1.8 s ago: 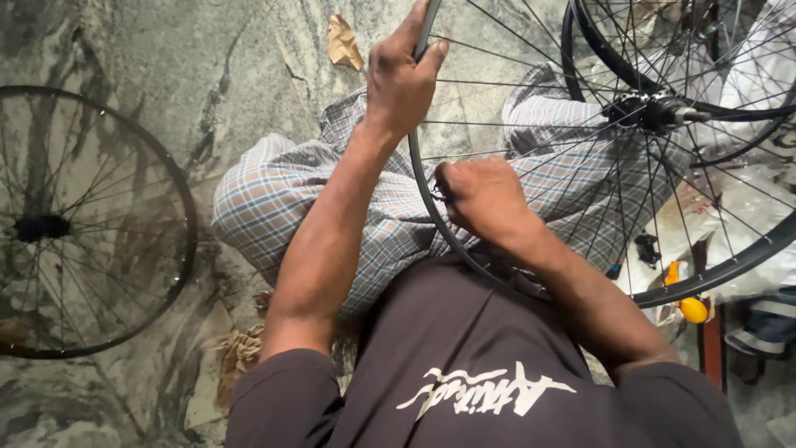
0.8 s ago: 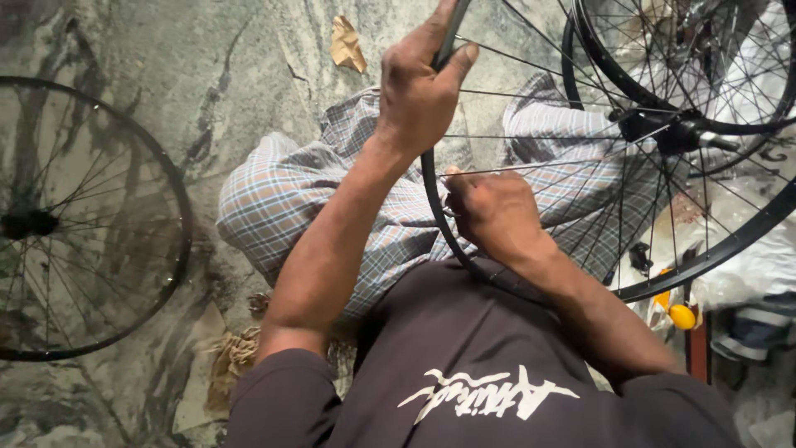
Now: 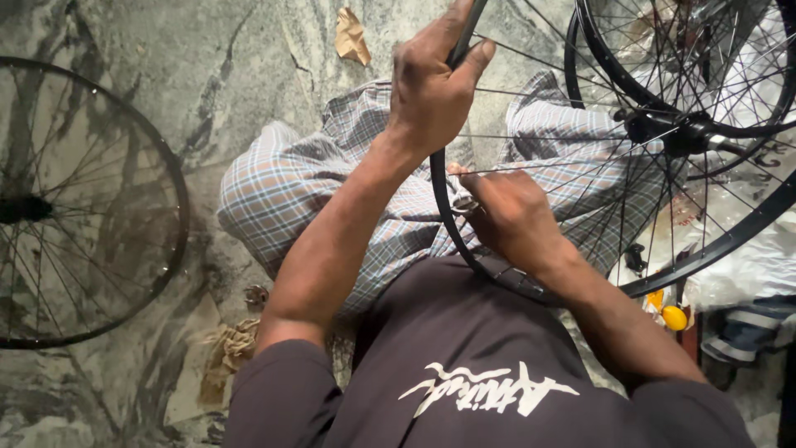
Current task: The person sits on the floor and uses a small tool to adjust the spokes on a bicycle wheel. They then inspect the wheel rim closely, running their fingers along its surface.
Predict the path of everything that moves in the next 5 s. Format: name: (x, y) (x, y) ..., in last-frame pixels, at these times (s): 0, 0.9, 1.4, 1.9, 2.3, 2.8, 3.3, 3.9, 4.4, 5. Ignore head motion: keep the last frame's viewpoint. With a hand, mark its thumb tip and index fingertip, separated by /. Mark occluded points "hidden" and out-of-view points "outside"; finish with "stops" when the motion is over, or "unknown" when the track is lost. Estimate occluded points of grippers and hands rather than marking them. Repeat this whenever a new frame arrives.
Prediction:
black spoked bicycle wheel: (667, 132) (663, 127) (664, 128) (659, 123) (661, 116) (666, 116) (666, 111) (665, 109) (664, 117) (654, 113)
small metal spoke wrench: (464, 205) (461, 198) (460, 199) (461, 220) (480, 215) (467, 204) (460, 202) (473, 205) (463, 200) (460, 204)
left hand: (486, 49)/outside (481, 42)/outside (479, 44)/outside (484, 15)/outside (474, 36)/outside (476, 35)/outside (480, 25)/outside (481, 29)/outside (486, 27)/outside (476, 35)/outside
right hand: (473, 206)/(461, 173) (461, 205)/(466, 192) (462, 205)/(461, 191) (487, 241)/(466, 211) (485, 227)/(485, 214) (479, 204)/(463, 171) (482, 198)/(481, 190) (473, 211)/(477, 189) (479, 207)/(468, 192) (482, 198)/(471, 185)

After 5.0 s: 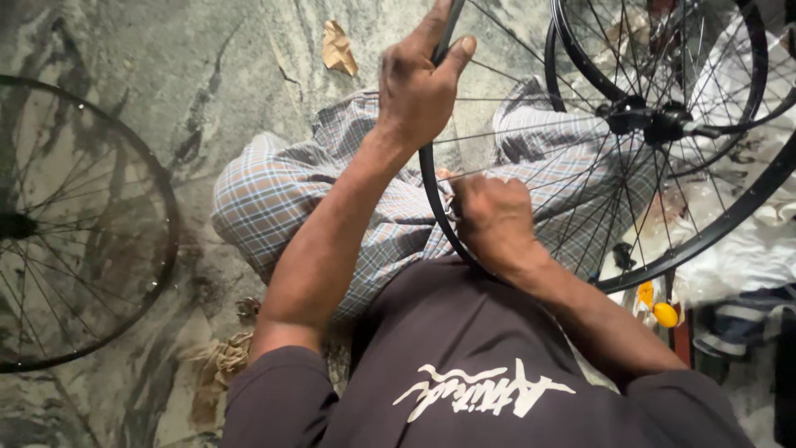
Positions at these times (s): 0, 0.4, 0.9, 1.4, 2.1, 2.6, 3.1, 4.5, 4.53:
black spoked bicycle wheel: (647, 119) (665, 117) (649, 113) (651, 116) (654, 114) (664, 118) (660, 113) (664, 120) (664, 122)
small metal spoke wrench: (454, 209) (471, 207) (465, 205) (467, 210) (467, 209) (469, 209) (465, 208) (458, 181) (455, 180)
right hand: (476, 203)/(466, 190) (478, 226)/(479, 211) (464, 212)/(474, 203) (462, 216)/(472, 202) (473, 229)/(464, 214) (480, 232)/(481, 217) (479, 234)/(479, 221) (463, 186)/(465, 154) (466, 184)/(465, 160)

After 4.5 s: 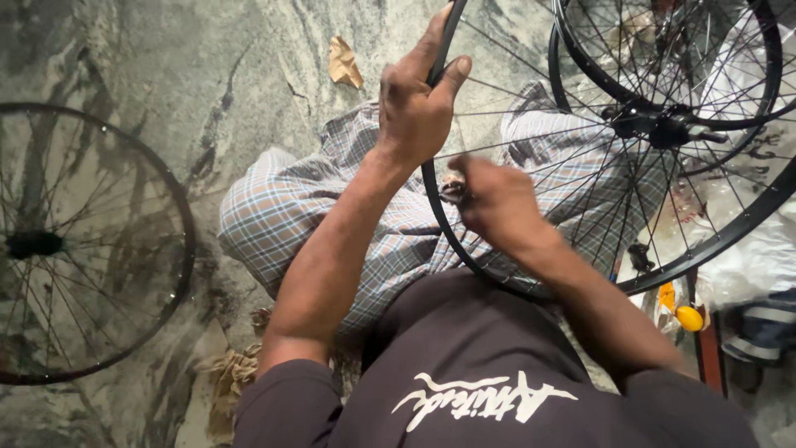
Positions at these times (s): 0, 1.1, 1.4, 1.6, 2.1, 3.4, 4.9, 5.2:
black spoked bicycle wheel: (649, 126) (648, 123) (632, 110) (626, 118) (637, 115) (653, 127) hidden (438, 128)
small metal spoke wrench: (453, 190) (446, 192) (448, 195) (444, 196) (453, 197) (456, 201) (588, 163) (482, 126)
left hand: (468, 58)/outside (459, 63)/(441, 7) (441, 70)/(420, 30) (434, 70)/(417, 60) (443, 64)/(428, 15) (463, 60)/outside unknown
right hand: (463, 193)/(462, 170) (468, 190)/(461, 182) (463, 194)/(454, 168) (454, 207)/(449, 184) (449, 222)/(455, 209) (468, 221)/(465, 208) (553, 190)/(560, 138) (434, 91)/(425, 70)

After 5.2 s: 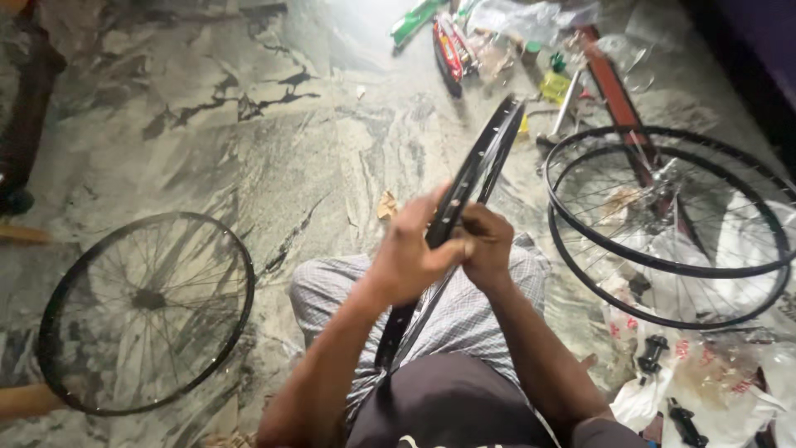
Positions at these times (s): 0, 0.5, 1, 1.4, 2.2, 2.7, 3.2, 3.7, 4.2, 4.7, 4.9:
black spoked bicycle wheel: (450, 236) (449, 193) (459, 164) (459, 164) (461, 175) (452, 171) (455, 164) (460, 166) (466, 166) (465, 159) (465, 170)
small metal spoke wrench: (470, 235) (454, 241) hidden hidden hidden hidden hidden hidden hidden (468, 176) (468, 183)
left hand: (466, 243)/(453, 177) (459, 227)/(447, 167) (452, 215)/(443, 160) (457, 214)/(446, 164) (464, 211)/(447, 150) (473, 203)/(446, 146) (480, 196)/(450, 143) (475, 200)/(449, 147) (471, 200)/(450, 148) (469, 202)/(457, 156) (474, 193)/(454, 138)
right hand: (455, 227)/(450, 217) (447, 218)/(449, 215) (474, 198)/(473, 189) (474, 181)/(472, 169) (462, 214)/(451, 199) (448, 205)/(452, 205) (457, 202)/(461, 207) (462, 206)/(446, 197) (427, 208)/(435, 201) (465, 189)/(476, 183) (467, 183)/(467, 174)

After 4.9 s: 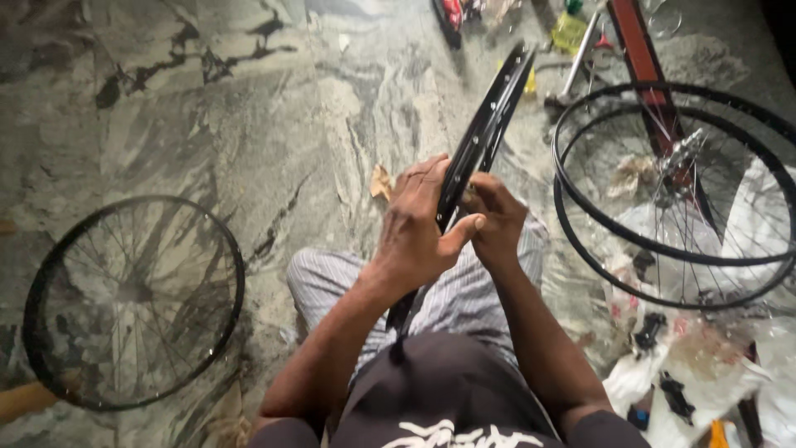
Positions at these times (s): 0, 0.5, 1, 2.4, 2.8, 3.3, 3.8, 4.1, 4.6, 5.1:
black spoked bicycle wheel: (463, 197) (474, 196) (463, 200) (457, 203) (456, 201) (457, 200) (457, 206) (446, 209) (443, 207) (441, 217)
small metal spoke wrench: (469, 195) hidden hidden hidden hidden hidden hidden (467, 216) hidden hidden
left hand: (474, 221)/(449, 162) (496, 195)/(473, 126) (483, 223)/(445, 153) (490, 223)/(460, 163) (489, 224)/(458, 167) (485, 224)/(456, 170) (489, 227)/(455, 170) (474, 240)/(441, 184) (461, 231)/(419, 171) (467, 253)/(424, 189)
right hand: (467, 196)/(468, 186) (483, 203)/(479, 204) (462, 209)/(459, 195) (461, 215)/(465, 208) (460, 223)/(464, 220) (461, 220)/(467, 213) (439, 219)/(445, 215) (471, 225)/(475, 214) (453, 202)/(444, 192) (422, 231)/(428, 227)

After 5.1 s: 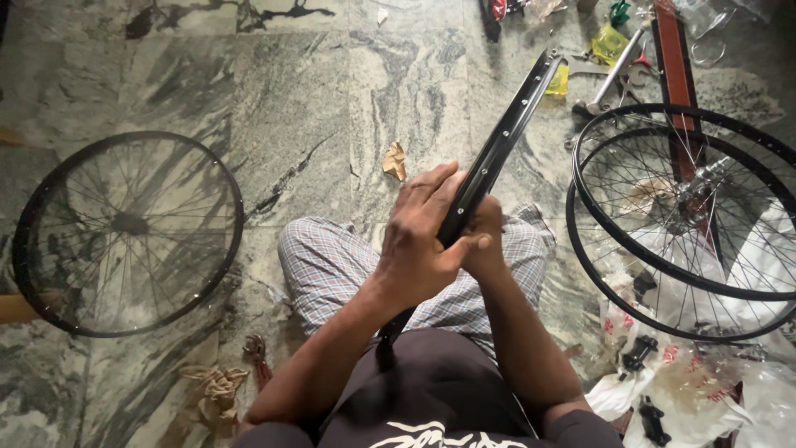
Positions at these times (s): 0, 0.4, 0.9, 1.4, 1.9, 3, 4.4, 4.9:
left hand: (488, 239)/(460, 169) (482, 230)/(457, 163) (493, 233)/(466, 166) (490, 220)/(462, 154) (495, 221)/(468, 155) (489, 220)/(469, 160) (492, 215)/(472, 156) (473, 230)/(460, 182)
right hand: (443, 213)/(447, 213) (458, 207)/(472, 192) (468, 209)/(471, 201) (469, 207)/(467, 197) (479, 215)/(479, 208) (487, 215)/(473, 192) (461, 209)/(470, 192) (474, 225)/(476, 212)

